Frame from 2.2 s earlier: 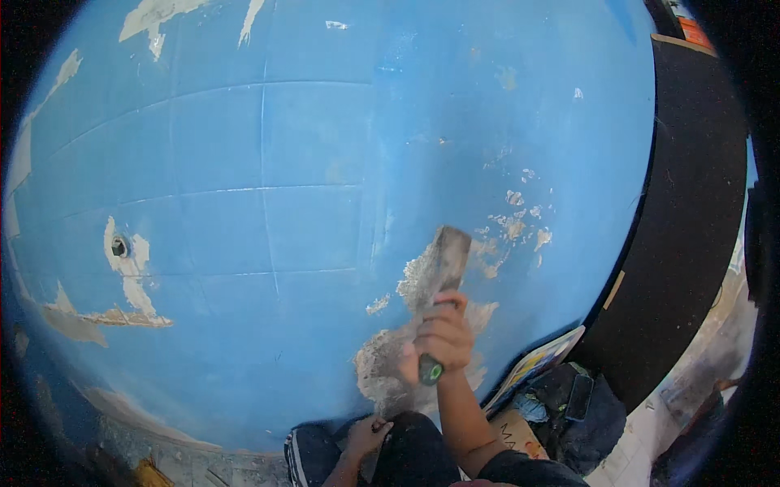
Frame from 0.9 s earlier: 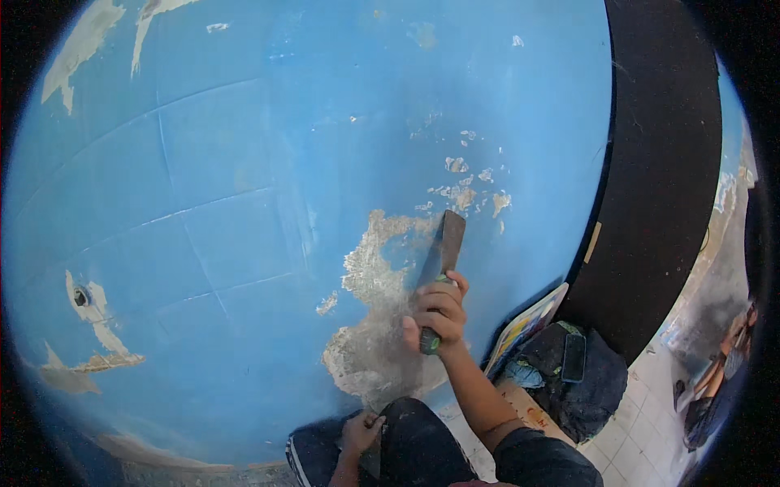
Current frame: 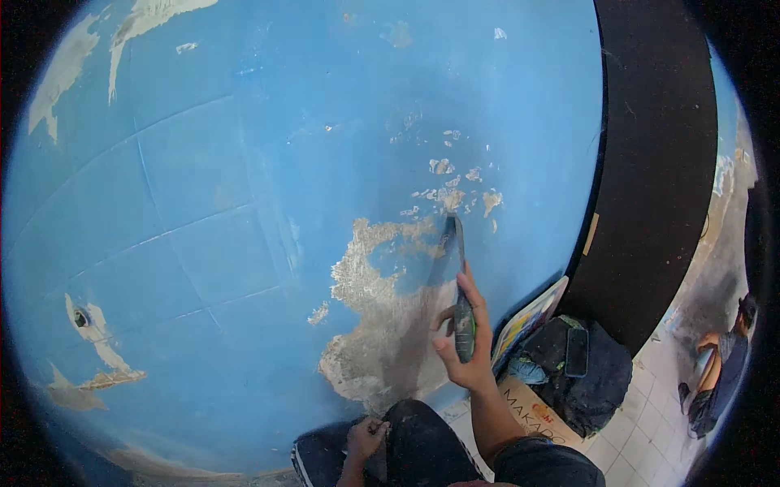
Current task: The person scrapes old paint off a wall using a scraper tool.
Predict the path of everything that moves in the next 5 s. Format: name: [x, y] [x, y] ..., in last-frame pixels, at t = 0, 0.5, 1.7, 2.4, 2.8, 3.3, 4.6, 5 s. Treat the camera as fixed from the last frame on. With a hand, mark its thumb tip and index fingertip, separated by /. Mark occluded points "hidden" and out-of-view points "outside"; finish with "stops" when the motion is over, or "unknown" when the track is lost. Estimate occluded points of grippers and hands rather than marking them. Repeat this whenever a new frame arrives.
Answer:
narrow scraper with green and black handle: [463, 287] [470, 280] [474, 268] [463, 272] [460, 271] [459, 270] [449, 266] [463, 264]
right hand: [431, 340]/[462, 277] [443, 335]/[474, 268] [474, 307]/[490, 248] [445, 319]/[474, 263] [448, 315]/[466, 264] [446, 309]/[458, 264] [452, 283]/[463, 239] [445, 297]/[460, 251]

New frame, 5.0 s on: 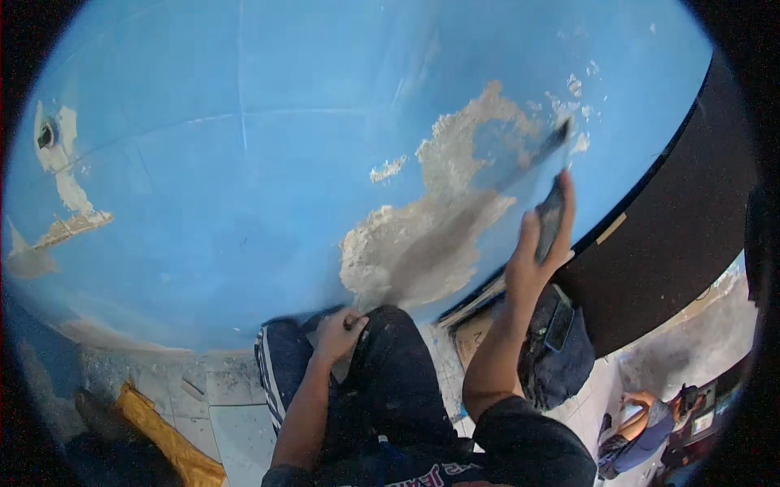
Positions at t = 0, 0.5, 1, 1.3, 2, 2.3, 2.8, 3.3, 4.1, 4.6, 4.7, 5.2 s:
narrow scraper with green and black handle: [559, 183] [558, 178] [547, 199] [570, 192] [571, 180] [574, 183] [569, 191] [559, 181] [448, 287] [355, 334] [354, 339] [350, 338]
wide metal scraper: [344, 352] [343, 353] [343, 351] [343, 350] [343, 351] [342, 351] [342, 353] [344, 350] [340, 358] [352, 362] [347, 366] [339, 368]
left hand: [365, 318]/[356, 314] [368, 320]/[358, 319] [368, 321]/[357, 317] [368, 321]/[359, 316] [368, 319]/[359, 315] [368, 319]/[359, 315] [368, 320]/[359, 318] [366, 319]/[357, 317] [366, 330]/[356, 326] [352, 321]/[361, 317] [337, 311]/[347, 317] [321, 310]/[336, 319]
right hand: [528, 206]/[559, 169] [520, 195]/[564, 163] [516, 231]/[551, 182] [566, 246]/[582, 179] [559, 199]/[581, 173] [568, 203]/[578, 173] [565, 201]/[577, 173] [543, 189]/[567, 161] [458, 320]/[473, 272] [368, 355]/[369, 330] [363, 355]/[363, 330] [356, 358]/[359, 330]

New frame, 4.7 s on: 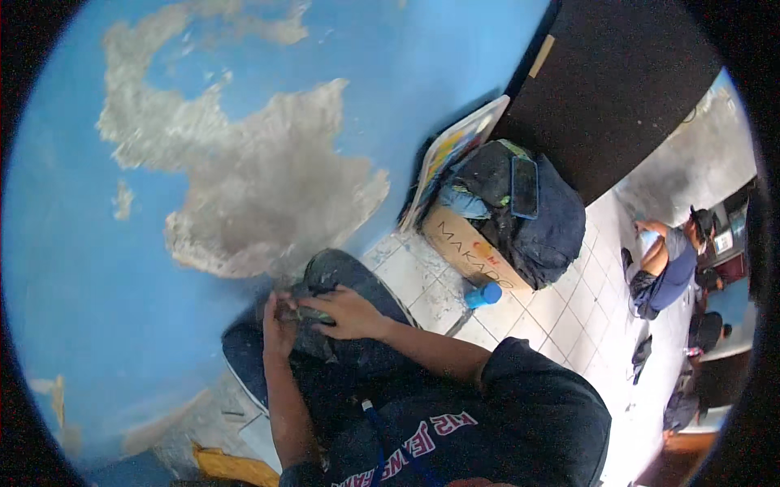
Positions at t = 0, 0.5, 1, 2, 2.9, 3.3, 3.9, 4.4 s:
narrow scraper with green and black handle: [302, 313] [299, 313] [298, 316] [277, 284] [260, 307] [262, 314] stops
wide metal scraper: [312, 340] [314, 340] [297, 343] [303, 317] [304, 302] stops
left hand: [273, 294]/[287, 292] [266, 296]/[284, 297] [267, 304]/[276, 306] [268, 284]/[303, 278] [283, 282]/[302, 276] [289, 281]/[303, 276] [280, 289]/[296, 284] [280, 287]/[293, 280]
right hand: [319, 323]/[305, 299] [315, 329]/[303, 300] [312, 326]/[305, 303] [288, 280]/[307, 300] [270, 327]/[287, 331] [275, 347]/[294, 347] [267, 328]/[281, 330] [262, 331]/[285, 335]

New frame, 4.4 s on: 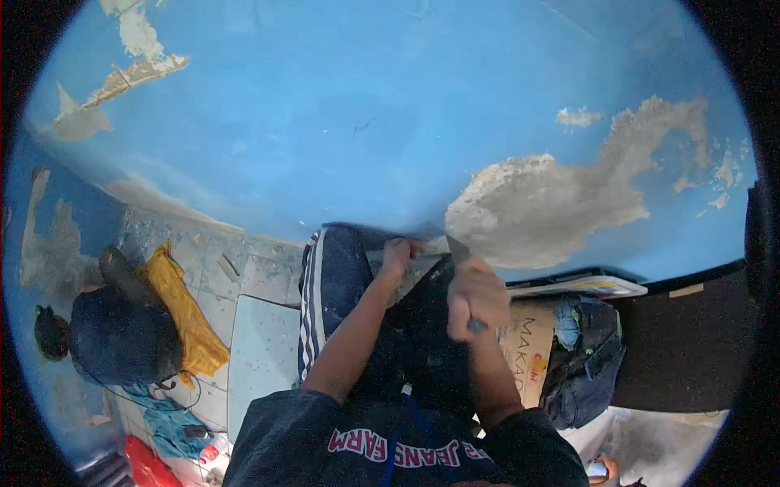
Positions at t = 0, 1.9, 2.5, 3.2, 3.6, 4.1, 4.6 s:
narrow scraper with green and black handle: [464, 270] [446, 284] [413, 288] [414, 289] [409, 294] stops
wide metal scraper: [412, 269] [409, 276] [385, 272] stops
left hand: [411, 237]/[425, 244] [412, 242]/[420, 249] [370, 255]/[368, 245] [310, 308]/[307, 272] [330, 314]/[337, 280] [305, 270]/[297, 236] [363, 275]/[362, 267]
right hand: [454, 282]/[457, 300] [433, 279]/[435, 291] [394, 283]/[398, 289] [394, 289]/[399, 294] [398, 287]/[408, 298] [394, 292]/[405, 301] [389, 293]/[398, 298]

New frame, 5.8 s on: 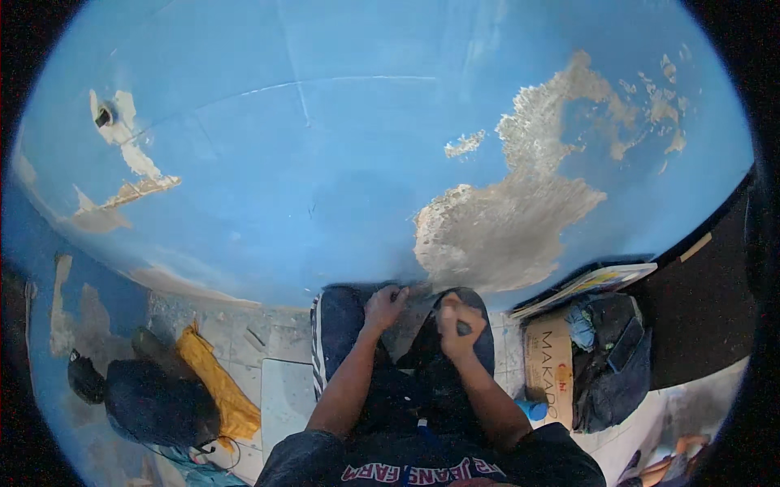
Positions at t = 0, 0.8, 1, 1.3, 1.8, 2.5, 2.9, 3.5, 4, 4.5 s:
narrow scraper with green and black handle: [453, 314] [502, 272] [500, 266] [525, 283] [570, 265] [558, 243] [563, 245] [563, 240] [568, 238] [596, 261]
right hand: [444, 309]/[444, 323] [590, 337]/[551, 348] [586, 324]/[550, 334] [621, 351]/[574, 355] [657, 316]/[610, 333] [653, 279]/[616, 304] [648, 268]/[614, 293] [649, 271]/[615, 297] [648, 270]/[618, 293] [658, 286]/[628, 307]

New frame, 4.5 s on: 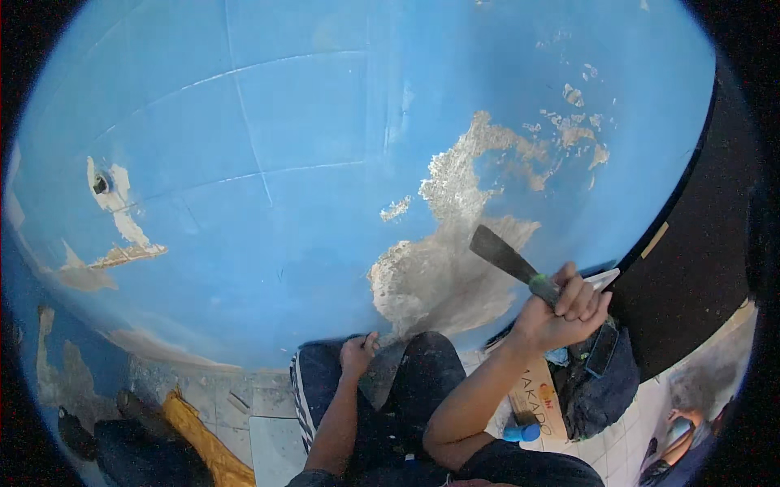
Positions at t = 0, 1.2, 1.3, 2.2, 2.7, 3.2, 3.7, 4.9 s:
narrow scraper with green and black handle: [535, 281] [505, 262] [508, 266] [510, 278] [531, 257] [420, 255] [445, 332] [401, 352]
left hand: [375, 332]/[375, 348] [376, 332]/[377, 347] [375, 332]/[376, 348] [374, 333]/[374, 347] [379, 332]/[377, 347] [380, 332]/[379, 348] [384, 330]/[381, 345] [395, 363]/[391, 364]
right hand: [602, 287]/[574, 313] [591, 273]/[563, 303] [587, 267]/[562, 301] [598, 275]/[567, 311] [632, 248]/[597, 284] [516, 223]/[500, 266] [484, 311]/[477, 339] [424, 403]/[448, 369]

